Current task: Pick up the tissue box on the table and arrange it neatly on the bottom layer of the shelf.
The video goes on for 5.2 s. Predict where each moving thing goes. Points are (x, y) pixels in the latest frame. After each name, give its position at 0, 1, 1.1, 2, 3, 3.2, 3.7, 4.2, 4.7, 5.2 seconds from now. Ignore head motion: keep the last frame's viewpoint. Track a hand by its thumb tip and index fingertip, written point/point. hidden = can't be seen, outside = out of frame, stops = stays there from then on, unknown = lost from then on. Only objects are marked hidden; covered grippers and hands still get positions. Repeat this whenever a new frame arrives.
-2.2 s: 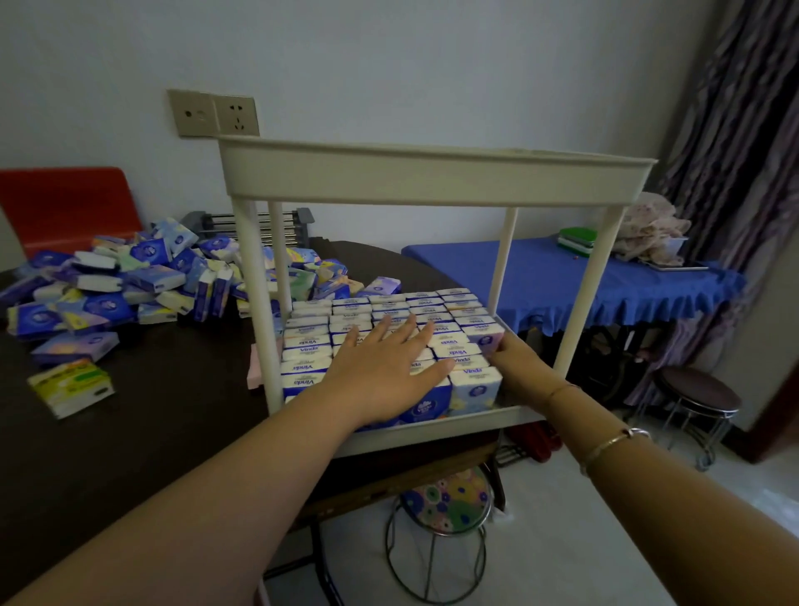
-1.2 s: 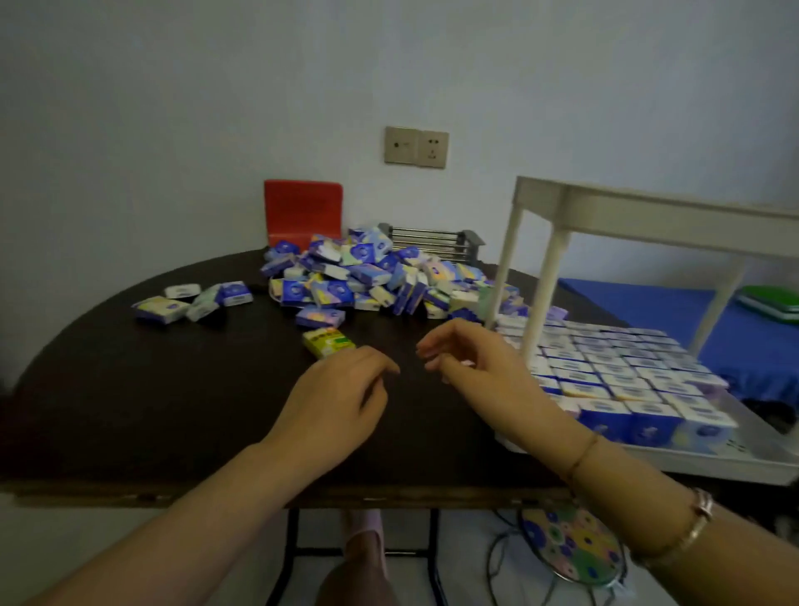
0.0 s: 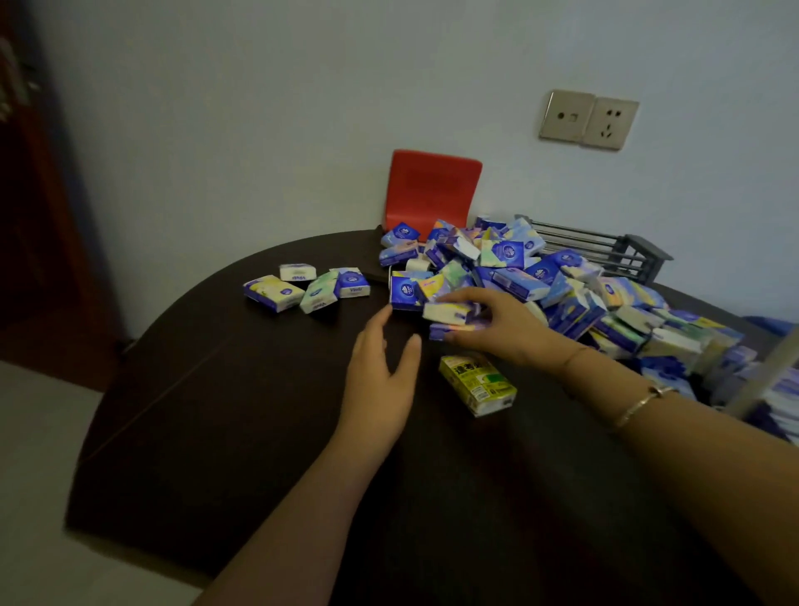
pair of purple-blue tissue packs: (452, 322) (420, 337) (416, 333) (466, 329) outside outside outside outside outside outside
light blue tissue pack: hidden hidden hidden (542, 338) outside outside outside outside outside outside
left hand: (419, 334)/(395, 296) (439, 335)/(410, 311) (431, 328)/(407, 311) (492, 327)/(457, 305) outside outside outside outside outside outside
right hand: (444, 333)/(437, 296) (445, 342)/(433, 283) (447, 321)/(444, 279) (562, 355)/(560, 314) outside outside outside outside outside outside

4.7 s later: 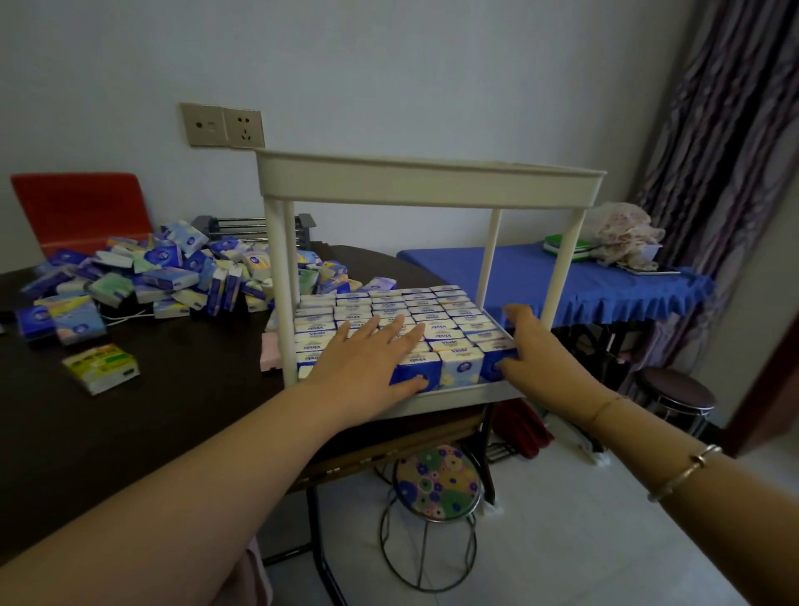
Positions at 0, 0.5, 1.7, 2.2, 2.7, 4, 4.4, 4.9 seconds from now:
yellow-green tissue pack: (101, 367) (101, 367) (90, 353) (81, 375) (241, 361) (486, 274) (474, 286) (479, 268)
dark blue and lilac tissue packs: (225, 287) (225, 287) (206, 287) (157, 330) (337, 343) (503, 316) (498, 313) (490, 298)
left hand: (428, 374)/(425, 315) (163, 357)/(191, 339) (108, 372)/(93, 319) (101, 373)/(81, 318) (261, 363)/(235, 298) (463, 320)/(463, 299) (462, 320)/(462, 300) (452, 272)/(461, 283)
right hand: (500, 357)/(497, 310) (252, 385)/(218, 370) (200, 294)/(202, 289) (148, 326)/(140, 283) (333, 335)/(333, 278) (496, 267)/(523, 240) (483, 282)/(494, 283) (480, 241)/(481, 270)

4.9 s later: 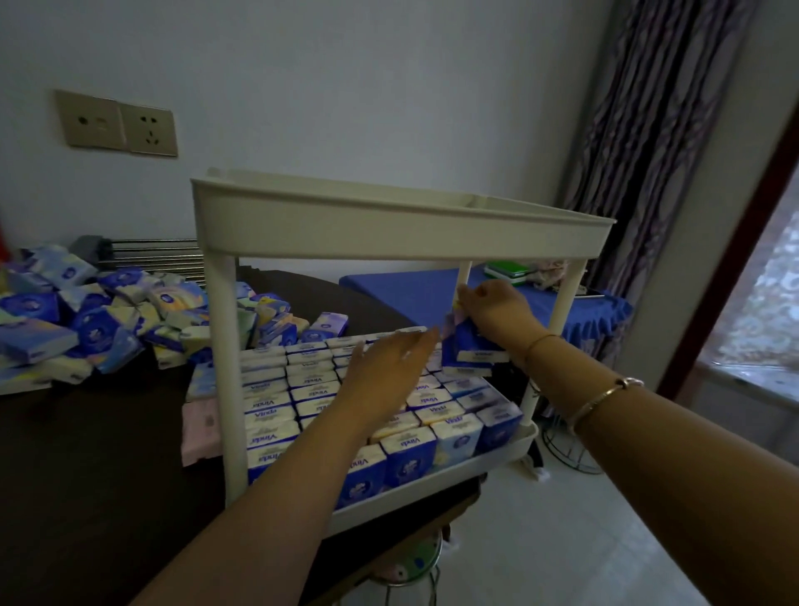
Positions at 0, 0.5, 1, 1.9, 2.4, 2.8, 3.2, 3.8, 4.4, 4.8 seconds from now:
yellow-green tissue pack: (458, 312) (456, 314) (478, 326) (461, 337) (452, 343) stops
dark blue and lilac tissue packs: (472, 346) (452, 350) (421, 348) (435, 357) (504, 363) (492, 382) (504, 387) hidden hidden hidden
left hand: (438, 324)/(441, 331) (432, 330)/(427, 360) (415, 336)/(408, 357) (429, 342)/(426, 351) (462, 386)/(453, 353) (459, 391)/(454, 363) (453, 377)/(453, 360) (54, 517)/(105, 500) outside outside
right hand: (459, 283)/(462, 315) (452, 317)/(446, 327) (484, 327)/(498, 297) (461, 307)/(465, 306) (500, 321)/(512, 313) (494, 370)/(511, 376) (512, 381)/(526, 392) (86, 535)/(120, 524) outside (42, 379)/(26, 319)

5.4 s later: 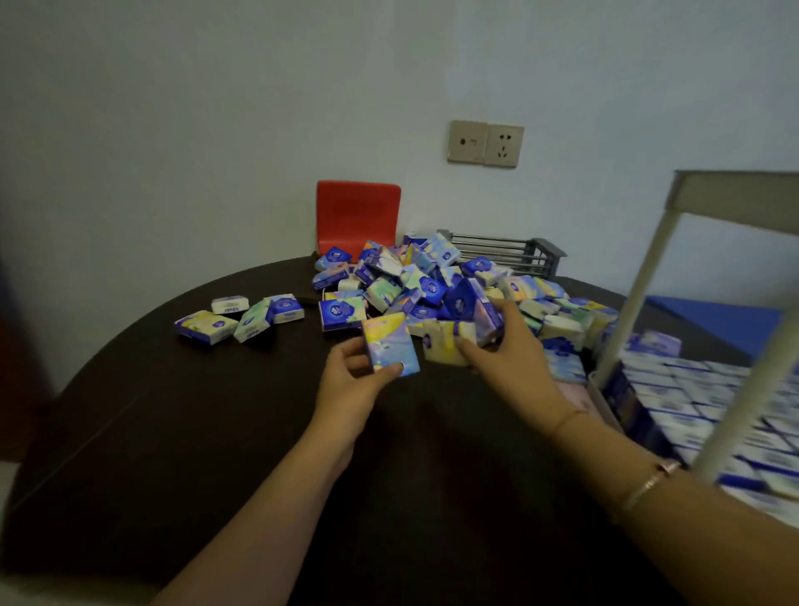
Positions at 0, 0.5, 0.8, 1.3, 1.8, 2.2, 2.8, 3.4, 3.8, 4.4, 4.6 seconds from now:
sky blue and yellow tissue pack: (391, 345) (656, 475) (789, 492) (699, 475) (745, 518) (750, 523) (782, 529) outside outside outside outside
pale yellow tissue pack: (447, 342) (719, 492) outside (746, 521) outside outside outside outside outside outside outside
blue and purple tissue pack: (477, 310) (746, 444) outside (787, 515) (765, 499) (761, 496) outside hidden hidden hidden hidden
left hand: (404, 368)/(375, 345) (696, 559)/(648, 460) outside/(775, 474) (739, 554)/(693, 450) outside/(755, 498) (786, 602)/(740, 485) outside/(767, 490) outside outside outside outside
right hand: (456, 335)/(479, 298) (747, 497)/(762, 441) outside outside (790, 527)/outside (789, 524)/outside outside outside outside outside outside

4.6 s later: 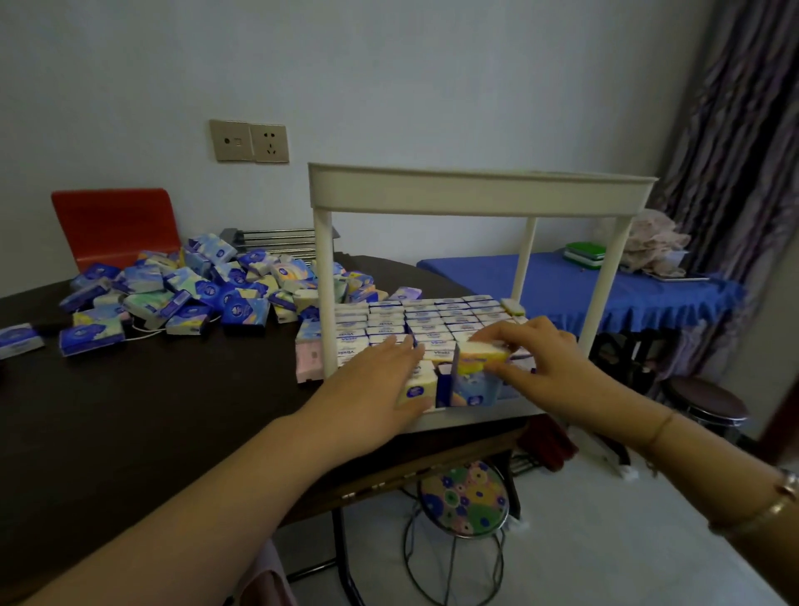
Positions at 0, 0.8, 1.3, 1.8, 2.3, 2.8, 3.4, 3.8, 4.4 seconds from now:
sky blue and yellow tissue pack: (478, 374) (446, 384) hidden hidden hidden (455, 387) stops
yellow and navy tissue pack: outside outside outside outside outside (101, 466) (302, 444) (465, 397) (528, 365)
mint green and navy tissue pack: outside outside outside outside (7, 389) (180, 435) (361, 393) (520, 358) (557, 364)
left hand: (436, 394)/(434, 333) (379, 387)/(394, 343) outside/(8, 394) outside outside (116, 518)/(119, 435) (306, 404)/(314, 406) (461, 351)/(454, 351) (523, 352)/(522, 334)
right hand: (484, 362)/(470, 340) (430, 383)/(410, 356) (64, 411)/(51, 391) outside outside (149, 470)/(140, 435) (386, 365)/(377, 383) (525, 360)/(530, 341) (564, 359)/(545, 339)

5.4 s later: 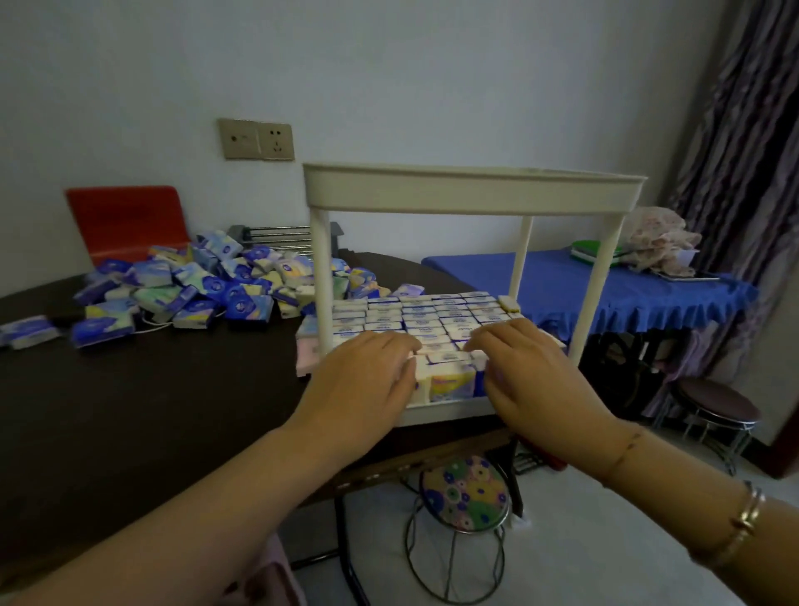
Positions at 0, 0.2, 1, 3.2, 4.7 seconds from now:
white two-tier plastic shelf: (459, 297) (459, 297) (459, 297) (459, 297) (288, 326)
pink tissue pack: (307, 355) (307, 356) (307, 359) (340, 314) hidden
left hand: (419, 354)/(429, 335) (301, 358)/(318, 346) (317, 368)/(307, 344) (331, 308)/(343, 319) (101, 403)/(129, 401)
right hand: (488, 372)/(465, 350) (381, 361)/(364, 350) (309, 320)/(325, 294) (353, 319)/(342, 308) (172, 493)/(173, 378)

